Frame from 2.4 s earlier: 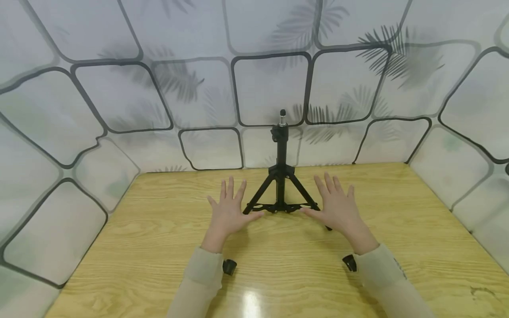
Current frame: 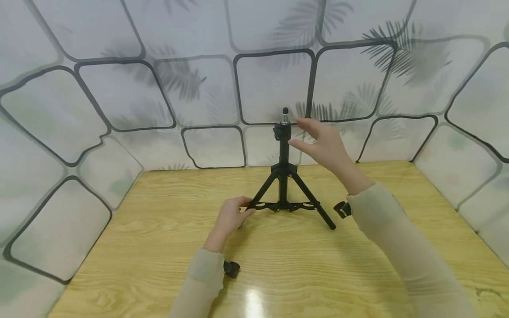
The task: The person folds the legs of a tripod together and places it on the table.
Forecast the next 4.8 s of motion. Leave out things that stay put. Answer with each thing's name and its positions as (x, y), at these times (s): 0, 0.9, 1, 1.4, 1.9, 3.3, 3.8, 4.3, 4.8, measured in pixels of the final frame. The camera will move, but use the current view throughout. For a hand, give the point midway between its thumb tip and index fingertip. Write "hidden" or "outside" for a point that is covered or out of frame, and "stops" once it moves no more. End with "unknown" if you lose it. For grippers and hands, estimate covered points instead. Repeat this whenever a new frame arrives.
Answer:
left hand: (254, 205) (255, 205) (255, 205) (256, 205) (257, 202) (260, 198) (262, 197) stops
right hand: (291, 131) (283, 127) stops

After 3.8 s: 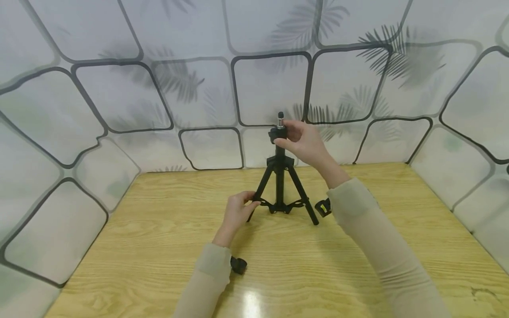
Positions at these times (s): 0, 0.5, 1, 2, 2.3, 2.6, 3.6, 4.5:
left hand: (259, 198) (260, 197) (261, 195) (263, 194) (264, 193) (264, 193) (266, 191) (267, 190)

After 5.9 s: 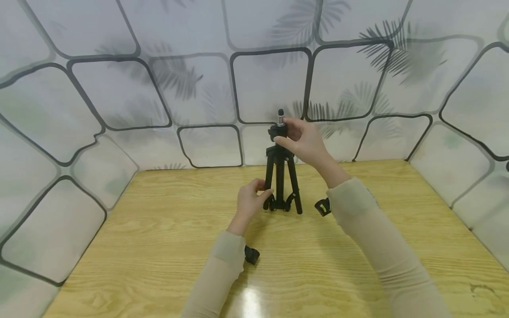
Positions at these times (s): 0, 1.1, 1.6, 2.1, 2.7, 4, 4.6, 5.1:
right hand: (278, 129) (278, 129) (279, 128) (290, 146) (292, 176) (291, 183) stops

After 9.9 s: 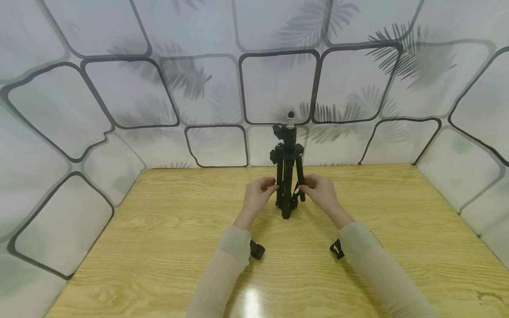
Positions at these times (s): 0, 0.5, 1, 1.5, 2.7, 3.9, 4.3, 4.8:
left hand: (277, 182) (284, 191) (287, 194) (284, 192) (278, 187) stops
right hand: (298, 182) (299, 183) (299, 183) (300, 186) (297, 193) (292, 191) (295, 193) (294, 199)

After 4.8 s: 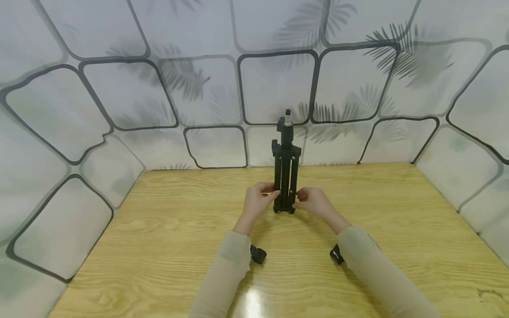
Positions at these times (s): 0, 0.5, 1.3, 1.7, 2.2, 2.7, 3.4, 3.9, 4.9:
black tripod: (286, 171) (286, 171) (286, 171) (285, 171) (285, 171) (286, 172) (286, 171) (285, 171) (273, 182)
left hand: (278, 188) (279, 187) (278, 187) (278, 185) (270, 170) (277, 145) (288, 117) (289, 118) (227, 160)
right hand: (294, 199) (291, 205) (289, 205) (289, 205) (290, 205) (290, 205) (290, 206) (290, 207) (313, 192)

